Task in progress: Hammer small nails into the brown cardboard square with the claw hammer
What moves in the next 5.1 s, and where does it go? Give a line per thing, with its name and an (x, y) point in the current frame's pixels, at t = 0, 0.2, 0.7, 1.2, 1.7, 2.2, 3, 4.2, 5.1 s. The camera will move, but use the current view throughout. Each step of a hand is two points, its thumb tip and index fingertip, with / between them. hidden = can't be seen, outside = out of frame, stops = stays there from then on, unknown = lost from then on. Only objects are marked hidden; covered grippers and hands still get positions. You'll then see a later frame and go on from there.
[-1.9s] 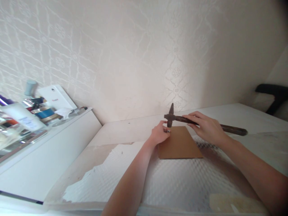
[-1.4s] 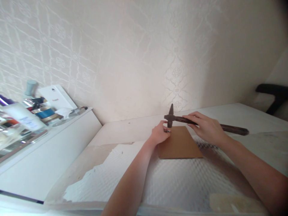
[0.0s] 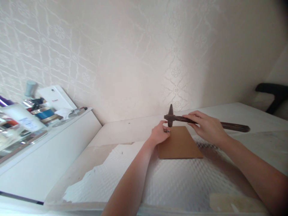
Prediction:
dark wooden-handled hammer: (188, 121) (188, 120) (186, 124) (187, 121) (187, 121) (196, 119) (202, 122) (212, 127) (212, 127)
small metal nail: (129, 123) (129, 123) (129, 123) (129, 123) (129, 123) (129, 123) (129, 123) (129, 118) (166, 117)
left hand: (168, 135)/(168, 124) (168, 135)/(168, 125) (168, 135)/(168, 126) (168, 134)/(168, 125) (168, 135)/(168, 124) (166, 129)/(166, 122) (166, 131)/(165, 123) (133, 120)/(130, 119) (162, 119)/(162, 120)
right hand: (191, 122)/(182, 117) (191, 122)/(182, 117) (190, 124)/(181, 120) (190, 123)/(182, 118) (191, 123)/(182, 118) (195, 121)/(193, 114) (203, 122)/(201, 120) (173, 133)/(171, 127) (173, 133)/(172, 127)

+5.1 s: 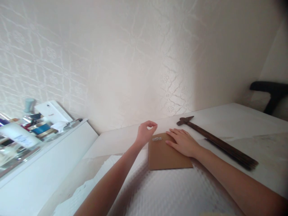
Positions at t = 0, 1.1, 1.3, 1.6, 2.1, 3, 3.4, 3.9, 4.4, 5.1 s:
dark wooden-handled hammer: (204, 133) (204, 133) (204, 133) (204, 133) (204, 133) (204, 133) (196, 126) (175, 130) stops
small metal nail: (156, 125) (163, 138) stops
left hand: (155, 127)/(155, 127) (162, 138)/(164, 138) (162, 138)/(163, 139) (162, 138)/(163, 139) (162, 138)/(163, 139) (162, 138)/(164, 139) (157, 132)/(163, 134) (152, 124)/(163, 131) stops
right hand: (166, 141)/(166, 133) (168, 141)/(167, 133) (168, 141)/(168, 133) (167, 141)/(167, 133) (168, 141)/(168, 133) (179, 130)/(178, 125) (197, 126)/(196, 120) (179, 129)/(173, 125) stops

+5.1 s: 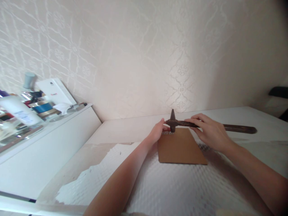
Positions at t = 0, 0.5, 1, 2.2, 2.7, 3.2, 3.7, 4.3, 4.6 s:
left hand: (163, 118)/(171, 126) (164, 118)/(171, 126) (164, 118)/(171, 126) (165, 119)/(171, 125) (165, 118)/(171, 126) (164, 118)/(171, 129) (163, 120)/(168, 125) (159, 128)/(158, 122) (159, 127)/(159, 123)

